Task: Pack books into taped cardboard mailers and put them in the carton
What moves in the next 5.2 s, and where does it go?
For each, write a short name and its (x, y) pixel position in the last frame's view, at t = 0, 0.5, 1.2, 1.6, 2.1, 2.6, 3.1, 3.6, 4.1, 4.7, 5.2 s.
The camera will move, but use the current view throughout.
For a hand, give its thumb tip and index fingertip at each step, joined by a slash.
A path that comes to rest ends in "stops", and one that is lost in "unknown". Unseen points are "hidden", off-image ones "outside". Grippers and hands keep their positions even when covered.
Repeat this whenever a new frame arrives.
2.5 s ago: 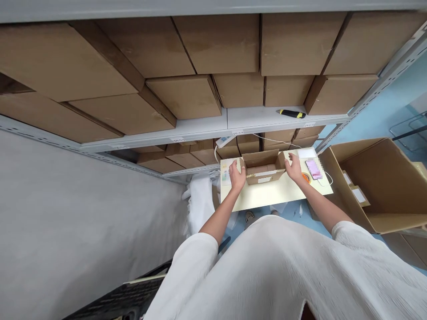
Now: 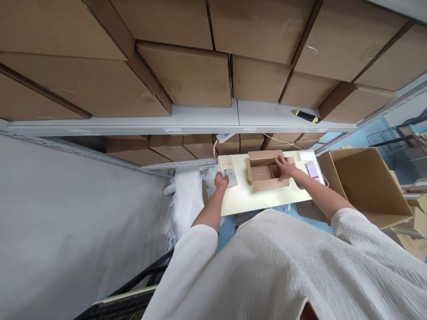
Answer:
small pale-covered book: (228, 173) (255, 143) (269, 173) (269, 173) hidden hidden hidden hidden hidden hidden hidden
orange and blue tape dispenser: (300, 182) (300, 182) (300, 182) (300, 182) (300, 182) (300, 182) (300, 182) (300, 178) (301, 173) (279, 159) (285, 161)
left hand: (230, 174)/(225, 171) (244, 156)/(244, 152) (252, 163)/(250, 155) (264, 190)/(257, 167) (258, 174)/(254, 162) (258, 174)/(251, 158) (259, 179)/(262, 170) stops
right hand: (276, 184)/(272, 158) (275, 181)/(273, 156) (290, 160)/(291, 151) (288, 157)/(284, 157) (285, 155)/(283, 155) (286, 150)/(284, 147) (288, 169)/(284, 164) (298, 182)/(299, 183) (305, 176)/(303, 176) (282, 159)/(284, 161) (288, 170)/(288, 163)

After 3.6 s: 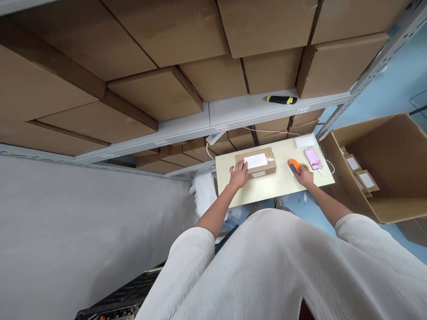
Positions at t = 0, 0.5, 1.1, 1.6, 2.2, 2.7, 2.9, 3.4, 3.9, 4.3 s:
orange and blue tape dispenser: (296, 167) (295, 162) (256, 152) (268, 152) (268, 152) (268, 151) (268, 152) (265, 153) (259, 156) (257, 154)
left hand: (246, 172)/(249, 162) (245, 172)/(248, 163) (245, 173)/(249, 163) (245, 172)/(249, 164) (254, 156)/(255, 148) (256, 155)/(254, 144) (255, 154)/(254, 144) (250, 153)/(244, 146) (246, 158)/(239, 152) (236, 161)/(226, 157)
right hand: (294, 172)/(297, 172) (299, 164)/(299, 164) (261, 150)/(265, 152) (274, 161)/(274, 153) (274, 161)/(274, 154) (273, 161)/(275, 155) (272, 161)/(274, 154) (271, 161)/(273, 154) (268, 162)/(267, 155) (268, 161)/(266, 154)

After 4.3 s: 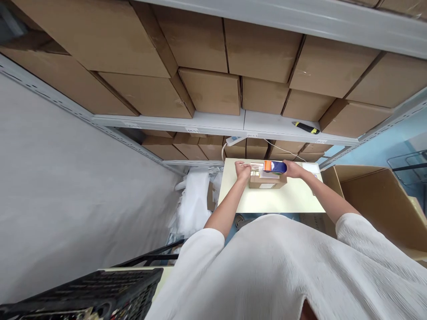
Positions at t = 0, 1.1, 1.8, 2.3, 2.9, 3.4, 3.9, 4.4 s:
orange and blue tape dispenser: (275, 166) (269, 167) (268, 168) (270, 170) (302, 172) (298, 176) (292, 178) (296, 153)
left hand: (251, 168)/(244, 162) (250, 173)/(244, 171) (254, 175)/(253, 163) (258, 181)/(258, 165) stops
right hand: (281, 175)/(281, 168) (274, 174)/(276, 167) (275, 174)/(274, 168) (279, 177)/(276, 170) (311, 179)/(309, 173) (308, 182)/(303, 176) (295, 186)/(295, 177) (301, 158)/(302, 158)

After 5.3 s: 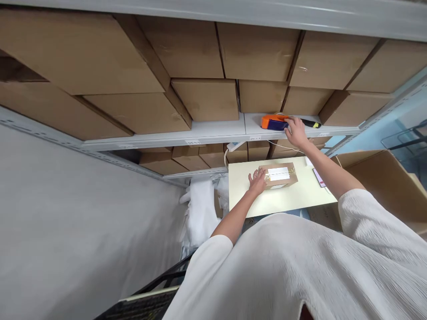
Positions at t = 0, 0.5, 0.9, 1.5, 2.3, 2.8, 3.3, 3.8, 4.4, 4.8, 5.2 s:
white shipping label: (310, 161) (310, 161) (310, 161) (310, 161) (312, 157) (316, 155) (310, 154) (297, 154) (282, 166) (280, 166) (277, 170)
left hand: (265, 183)/(267, 171) (274, 183)/(280, 171) (299, 176)/(303, 169) (307, 174)/(309, 169) (307, 165)/(307, 163) (312, 159)/(313, 161) (299, 155)/(300, 157) (296, 155)/(294, 155) (274, 161)/(267, 155) (270, 167)/(269, 162) (269, 172)/(269, 167)
right hand: (284, 130)/(283, 120) (319, 172)/(316, 170) (324, 169)/(320, 168) (307, 161)/(308, 161) (313, 159)/(312, 160) (320, 157)/(318, 159) (326, 158)/(323, 159) (319, 157)/(316, 154) (291, 162)/(291, 162) (288, 166)/(287, 165) (286, 168)/(285, 163)

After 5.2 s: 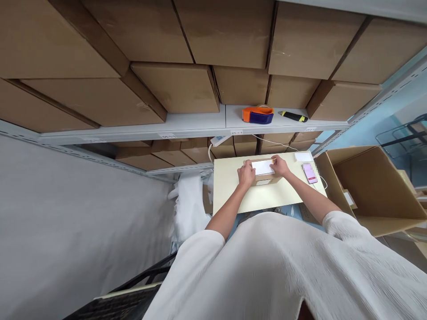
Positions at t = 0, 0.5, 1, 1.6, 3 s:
small brown cardboard mailer box: (263, 171) (263, 171) (263, 171) (262, 170) (383, 195)
white shipping label: (262, 167) (263, 168) (262, 169) (263, 169) (382, 195)
left hand: (253, 169)/(254, 164) (254, 170)/(253, 164) (261, 179)/(262, 167) (254, 177)/(246, 165) (366, 191)/(373, 179)
right hand: (272, 165)/(271, 160) (272, 167)/(271, 162) (262, 178)/(261, 167) (276, 173)/(281, 164) (396, 211)/(410, 211)

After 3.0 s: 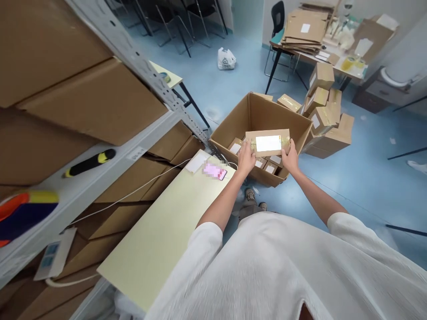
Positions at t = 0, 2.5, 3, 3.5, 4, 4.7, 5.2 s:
small brown cardboard mailer box: (268, 143) (247, 154) (248, 153) (248, 153) (248, 153) hidden hidden
white shipping label: (268, 143) (246, 155) (248, 153) (248, 153) (248, 153) hidden hidden
left hand: (254, 154)/(251, 138) (244, 156)/(244, 155) (246, 150)/(248, 149) (251, 154)/(255, 151) (239, 170)/(242, 165) (177, 254)/(177, 241) outside

